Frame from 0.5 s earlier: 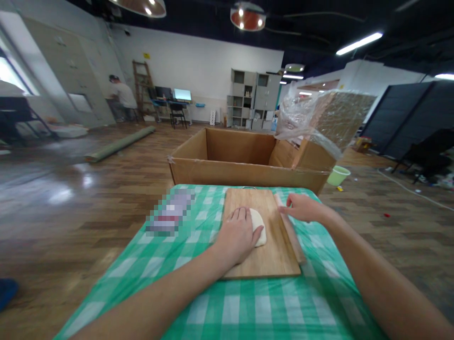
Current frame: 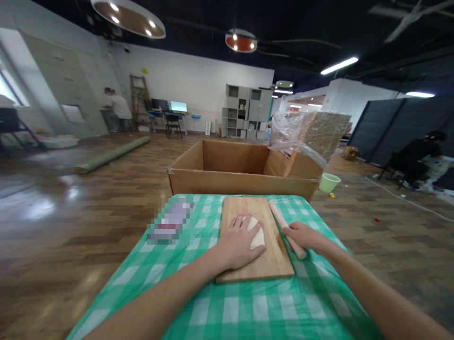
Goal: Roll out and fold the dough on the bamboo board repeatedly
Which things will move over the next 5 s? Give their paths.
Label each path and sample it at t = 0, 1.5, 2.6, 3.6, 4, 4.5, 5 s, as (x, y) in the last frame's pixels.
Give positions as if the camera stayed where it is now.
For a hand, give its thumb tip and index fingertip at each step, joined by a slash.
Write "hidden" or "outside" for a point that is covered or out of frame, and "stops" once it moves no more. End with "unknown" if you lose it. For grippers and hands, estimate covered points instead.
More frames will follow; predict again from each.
wooden rolling pin: (287, 230) (253, 220) (249, 215) (248, 212) (246, 209) (246, 210) (250, 219)
left hand: (266, 250)/(261, 223) (240, 217)/(236, 222) (238, 209)/(238, 208) (239, 203)/(239, 199) (237, 200)/(238, 198) (237, 204)/(237, 202) (241, 218)/(239, 212)
right hand: (284, 231)/(289, 240) (258, 216)/(265, 225) (256, 208)/(255, 207) unknown

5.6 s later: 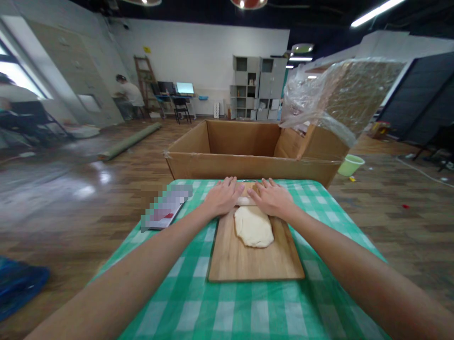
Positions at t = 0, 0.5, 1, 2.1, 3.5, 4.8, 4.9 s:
wooden rolling pin: (246, 201) (248, 195) (250, 206) (249, 196) (252, 198) (255, 223) (254, 223)
left hand: (239, 193)/(241, 186) (240, 186)/(242, 183) (244, 206)/(241, 198) (244, 187)/(241, 186) (246, 198)/(245, 188) (244, 213)/(240, 215) (247, 213)/(241, 209)
right hand: (250, 193)/(256, 186) (252, 190)/(249, 185) (255, 200)/(261, 190) (253, 187)/(253, 186) (256, 190)/(255, 189) (263, 206)/(265, 217) (262, 204)/(262, 206)

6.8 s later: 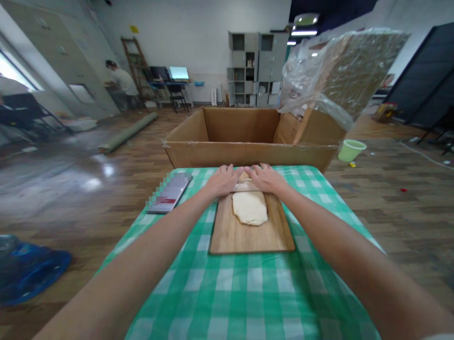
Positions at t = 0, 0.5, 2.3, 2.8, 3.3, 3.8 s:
wooden rolling pin: (246, 187) (246, 195) (249, 201) (254, 213) (251, 192) (250, 188)
left hand: (237, 176)/(239, 169) (240, 191)/(240, 187) (244, 197)/(239, 188) (245, 236)/(236, 203) (246, 181)/(238, 170) (247, 176)/(239, 167)

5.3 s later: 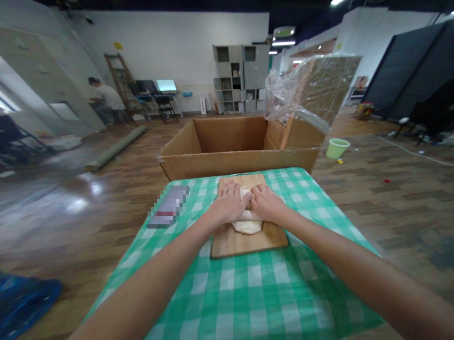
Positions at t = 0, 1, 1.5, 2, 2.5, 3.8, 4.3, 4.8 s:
wooden rolling pin: (249, 215) (250, 234) (250, 239) (250, 215) (248, 206) (245, 204) (244, 194) (247, 204)
left hand: (248, 198)/(244, 191) (256, 257)/(244, 217) (258, 271)/(246, 224) (248, 206)/(245, 193) (244, 186)/(241, 179) (239, 190)/(233, 179) (236, 175)/(231, 176) unknown
right hand: (251, 200)/(253, 199) (248, 224)/(254, 204) (250, 235)/(255, 211) (248, 200)/(247, 190) (250, 187)/(246, 182) (240, 190)/(245, 184) (242, 172)/(247, 175) (244, 195)/(244, 189)

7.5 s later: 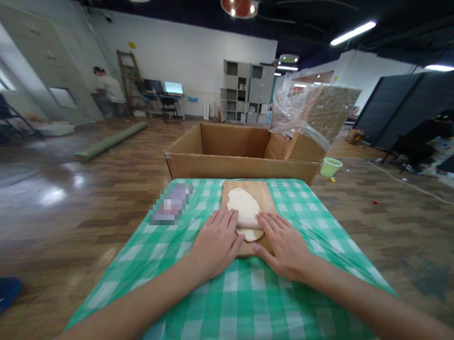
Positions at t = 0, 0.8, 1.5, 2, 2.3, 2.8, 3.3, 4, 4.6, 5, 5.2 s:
pale dough: (245, 212) (245, 212) (254, 215) (253, 211) (251, 212) (246, 210) stops
wooden rolling pin: (251, 223) (265, 196) (282, 185) (272, 190) (270, 191) (263, 192) (248, 209) (245, 197) stops
left hand: (242, 235)/(240, 214) (239, 213)/(225, 214) (245, 211)/(245, 203) (245, 200)/(245, 193) (239, 212)/(230, 208) (220, 203)/(219, 203) (240, 210)/(238, 195) (237, 188)/(238, 186) (236, 181)/(236, 181) (237, 184)/(238, 183) (238, 188)/(240, 186)
right hand: (253, 249)/(255, 217) (275, 208)/(277, 211) (286, 199)/(285, 204) (280, 205)/(279, 209) (277, 205)/(277, 208) (273, 206)/(273, 206) (255, 209)/(253, 202) (254, 189)/(250, 186) (254, 182)/(250, 177) (253, 185)/(251, 183) (253, 188)/(251, 187)

